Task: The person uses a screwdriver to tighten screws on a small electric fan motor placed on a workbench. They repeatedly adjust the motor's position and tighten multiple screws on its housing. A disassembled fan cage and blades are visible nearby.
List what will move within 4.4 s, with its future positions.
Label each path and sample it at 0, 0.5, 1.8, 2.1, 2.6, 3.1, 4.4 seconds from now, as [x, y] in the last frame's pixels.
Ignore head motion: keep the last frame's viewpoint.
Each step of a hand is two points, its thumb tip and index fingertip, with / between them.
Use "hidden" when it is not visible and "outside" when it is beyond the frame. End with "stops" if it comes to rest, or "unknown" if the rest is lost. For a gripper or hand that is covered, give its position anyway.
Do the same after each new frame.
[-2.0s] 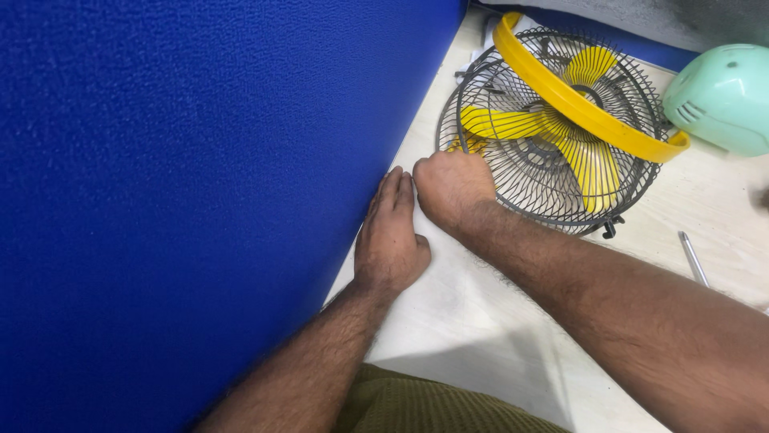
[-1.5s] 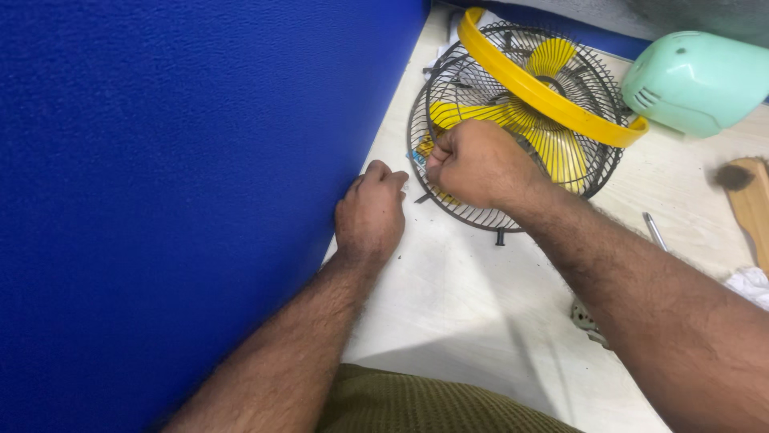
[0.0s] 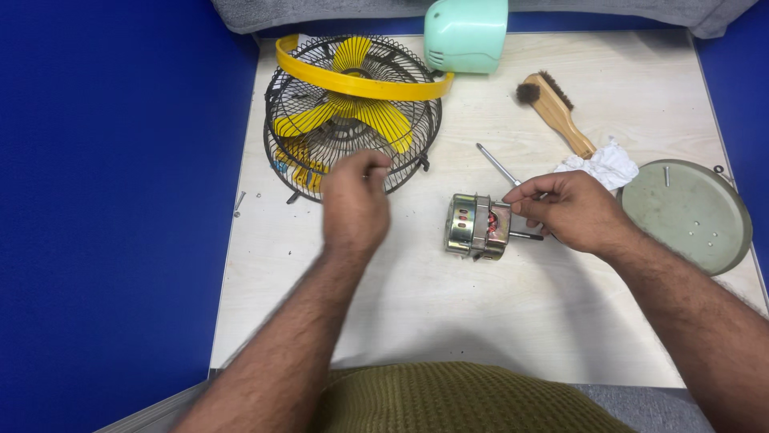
long silver bolt: [501, 204] [500, 211] [483, 207] stops
left hand: [381, 168]/[386, 164] [473, 205]/[473, 213] [467, 200]/[456, 208] [472, 206]/[461, 211] [462, 202]/[454, 207] [472, 209]/[463, 213] [465, 214]/[461, 213]
right hand: [517, 206]/[512, 206] [515, 211]/[511, 212] [505, 233]/[493, 181] [494, 235]/[494, 187] [494, 226]/[504, 217] [493, 221]/[504, 221] [490, 221]/[498, 221]

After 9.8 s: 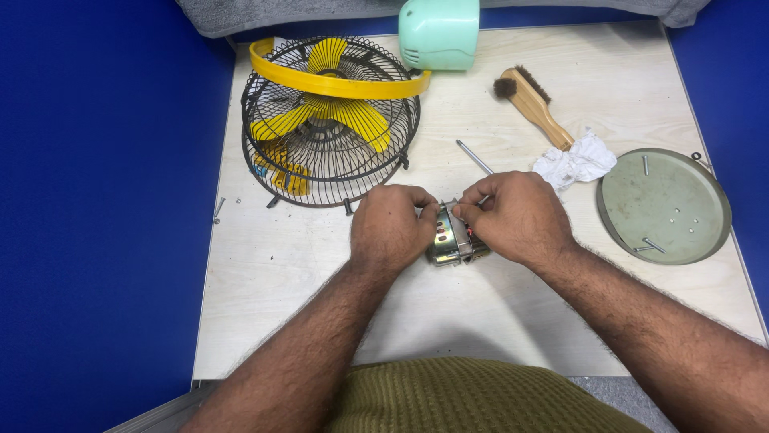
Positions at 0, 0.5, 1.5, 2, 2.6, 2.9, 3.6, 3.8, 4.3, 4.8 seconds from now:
left hand: [433, 213]/[427, 211] [432, 215]/[432, 212] [430, 217]/[432, 213] [429, 218]/[433, 213] [423, 225]/[422, 203] [384, 206]/[391, 192] [380, 206]/[374, 207] [382, 205]/[373, 204] [423, 209]/[419, 206] [435, 209]/[416, 204]

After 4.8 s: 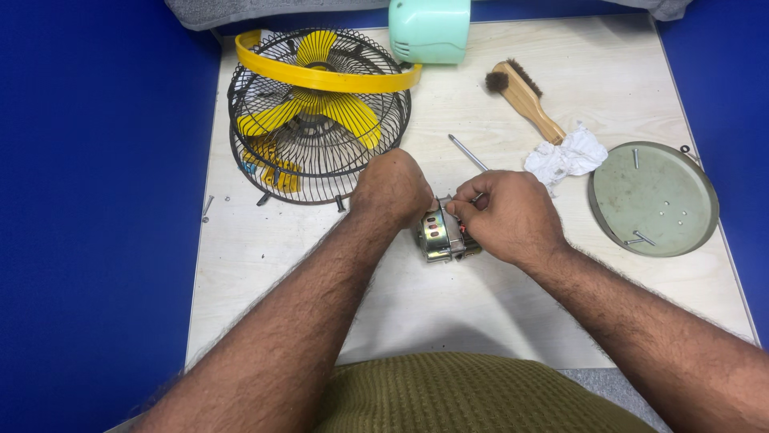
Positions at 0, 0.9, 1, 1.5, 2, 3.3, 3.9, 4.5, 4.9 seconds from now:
left hand: [428, 202]/[409, 198] [439, 213]/[413, 205] [442, 215]/[414, 205] [430, 213]/[410, 202] [429, 210]/[421, 217] [429, 228]/[427, 225] [420, 245]/[426, 237] [423, 209]/[425, 204] [427, 212]/[426, 212]

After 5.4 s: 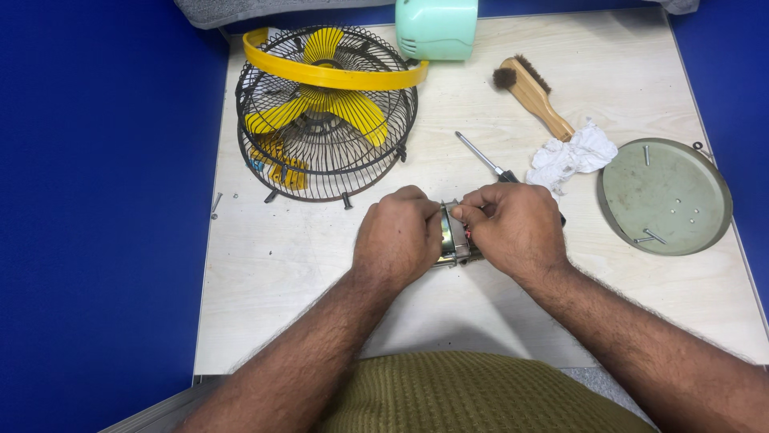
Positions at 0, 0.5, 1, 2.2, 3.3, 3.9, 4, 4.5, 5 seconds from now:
black-handled screwdriver: [505, 176] [505, 176] [505, 176] [565, 195] [550, 195] [551, 200] [551, 202] stops
left hand: [433, 219]/[434, 221] [430, 221]/[425, 210] [428, 213]/[429, 215] [428, 206]/[429, 212] [427, 203]/[427, 208] [428, 204]/[427, 211] [428, 202]/[428, 209] [426, 206]/[425, 213] [432, 199]/[426, 211]
right hand: [459, 213]/[467, 215] [459, 215]/[469, 212] [458, 219]/[465, 216] [613, 197]/[603, 184] [603, 178]/[591, 189] [605, 176]/[592, 190] [602, 173]/[589, 196] [578, 203]/[567, 203] [581, 216]/[573, 200]

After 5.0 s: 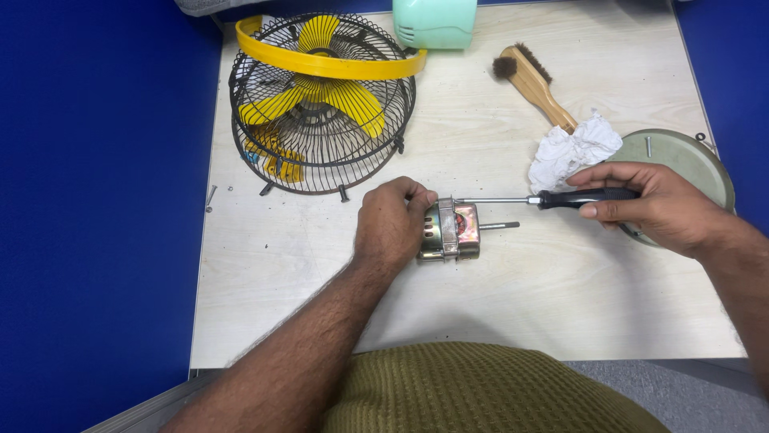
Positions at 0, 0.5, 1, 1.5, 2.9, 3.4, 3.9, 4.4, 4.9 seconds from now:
left hand: [432, 194]/[426, 205] [416, 198]/[419, 205] [436, 199]/[436, 205] [419, 199]/[424, 202] [427, 203]/[428, 206] [434, 202]/[436, 205] [431, 202]/[430, 210] [428, 204]/[426, 208] [424, 206]/[427, 214]
right hand: [582, 210]/[575, 194] [589, 193]/[577, 197] [592, 199]/[581, 199] [591, 200]/[578, 200] [591, 201]/[579, 201] [591, 199]/[580, 201] [594, 201]/[581, 201] [592, 213]/[581, 197] [603, 184]/[587, 192]

